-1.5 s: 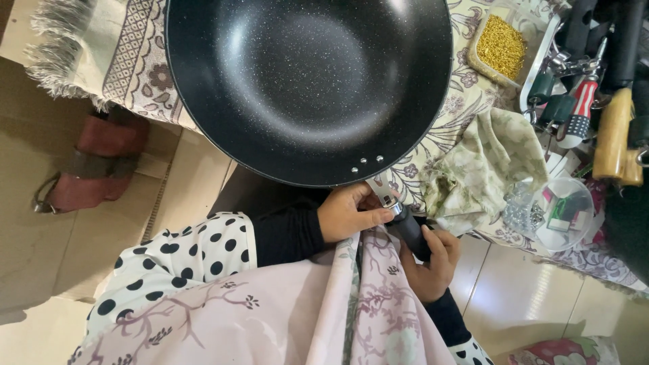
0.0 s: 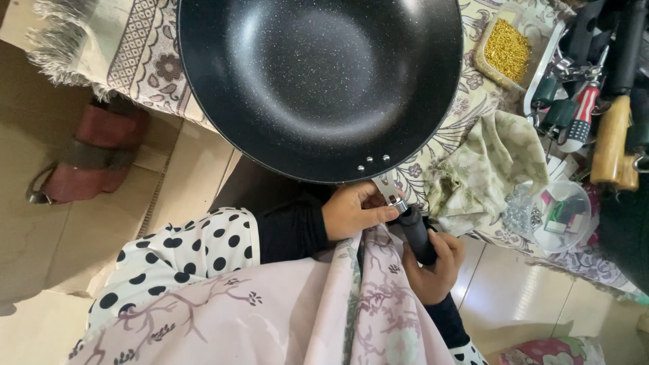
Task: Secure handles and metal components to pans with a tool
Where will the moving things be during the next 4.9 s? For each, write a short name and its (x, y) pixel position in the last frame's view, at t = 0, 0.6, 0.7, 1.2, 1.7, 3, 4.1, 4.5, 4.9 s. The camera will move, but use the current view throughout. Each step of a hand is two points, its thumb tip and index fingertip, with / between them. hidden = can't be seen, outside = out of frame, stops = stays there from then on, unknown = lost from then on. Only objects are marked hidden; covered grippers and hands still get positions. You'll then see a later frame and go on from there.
right hand: (410, 243)/(431, 233) (407, 247)/(427, 229) (408, 247)/(427, 230) (407, 249)/(425, 229) stops

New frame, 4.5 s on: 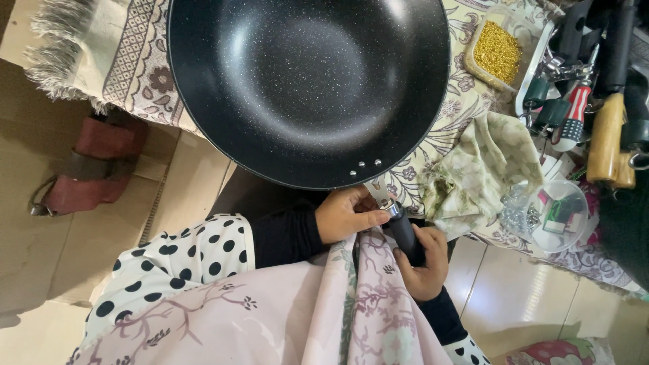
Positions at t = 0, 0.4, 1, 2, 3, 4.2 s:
right hand: (398, 246)/(414, 227) (400, 248)/(416, 228) (402, 252)/(420, 234) (407, 264)/(416, 239) (407, 262)/(421, 242) (405, 261)/(421, 242)

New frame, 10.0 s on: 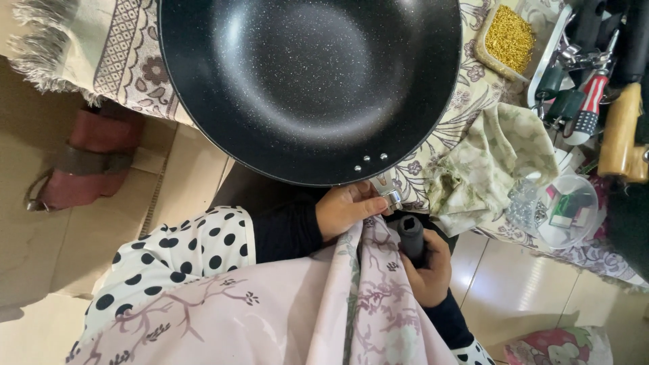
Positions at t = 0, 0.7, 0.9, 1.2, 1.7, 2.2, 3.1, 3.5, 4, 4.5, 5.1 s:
left hand: (384, 204)/(392, 198) (387, 207)/(396, 199) (387, 208)/(393, 201) (387, 208)/(394, 199) (390, 213)/(400, 196) (386, 201)/(397, 192) (384, 184)/(385, 193) (384, 183)/(395, 178) (388, 201)/(404, 183) (391, 198)/(401, 190) (389, 195)/(392, 196)
right hand: (402, 251)/(423, 231) (406, 256)/(417, 228) (403, 258)/(414, 230) (408, 260)/(420, 232) (410, 269)/(422, 239) (414, 266)/(427, 239) (415, 264)/(424, 237) (416, 261)/(426, 236) (411, 266)/(425, 234) (412, 270)/(425, 242) (411, 259)/(422, 235)

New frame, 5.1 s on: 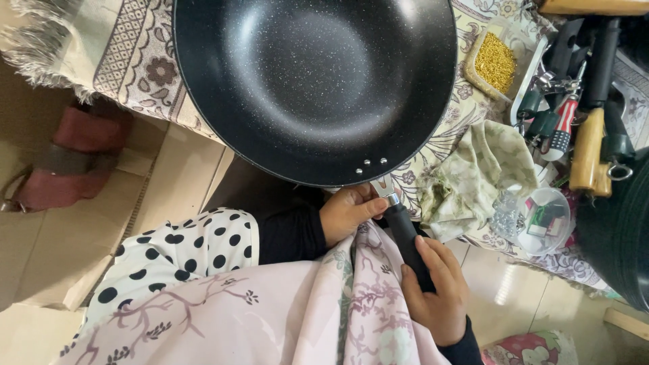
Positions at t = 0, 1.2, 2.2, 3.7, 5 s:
black speckled wok: (314, 65) (328, 63) (356, 72) (404, 148) (338, 133)
black pan handle: (408, 245) (418, 241) (438, 256) (509, 258) (508, 236)
left hand: (386, 202)/(389, 204) (376, 186)/(388, 201) (389, 235)/(393, 223) (503, 255)/(522, 249) (495, 233)/(516, 228)
right hand: (408, 265)/(419, 241) (411, 257)/(430, 236) (436, 271)/(451, 256) (578, 331)/(572, 312) (477, 275)/(512, 256)

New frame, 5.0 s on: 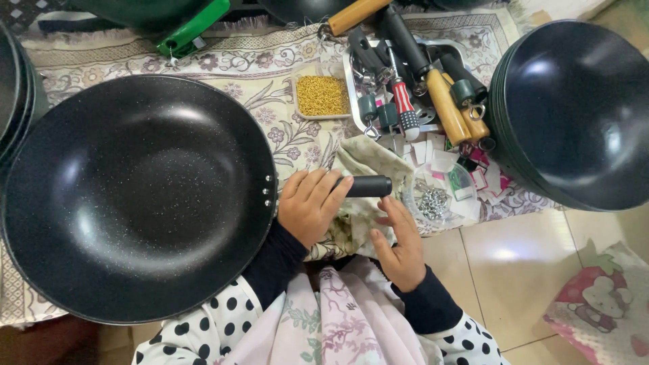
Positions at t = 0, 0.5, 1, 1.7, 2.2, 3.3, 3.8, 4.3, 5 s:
black speckled wok: (139, 198) (126, 200) (125, 192) (126, 196) (123, 201) (137, 217) (146, 219) (160, 208) (171, 206)
black pan handle: (352, 187) (343, 186) (341, 177) (338, 183) (337, 192) (342, 209) (346, 208) (352, 216) (359, 223)
dark green handle end cap with long screw: (387, 115) (387, 115) (392, 110) (400, 124) (432, 116) (390, 235) (385, 235) (429, 254) (436, 254)
left hand: (342, 191)/(351, 177) (336, 194)/(343, 178) (334, 184)/(339, 171) (332, 190)/(337, 177) (331, 201)/(338, 184) (333, 213)/(341, 199) (336, 212)/(345, 198) (336, 209)/(347, 211) (341, 217)/(352, 216)
right hand: (375, 228)/(387, 197) (415, 180)/(419, 165) (381, 116)/(396, 96) (389, 124)/(398, 117) (425, 113)/(440, 112) (379, 232)/(387, 229) (382, 235)/(375, 225) (428, 258)/(423, 246) (433, 258)/(430, 246)

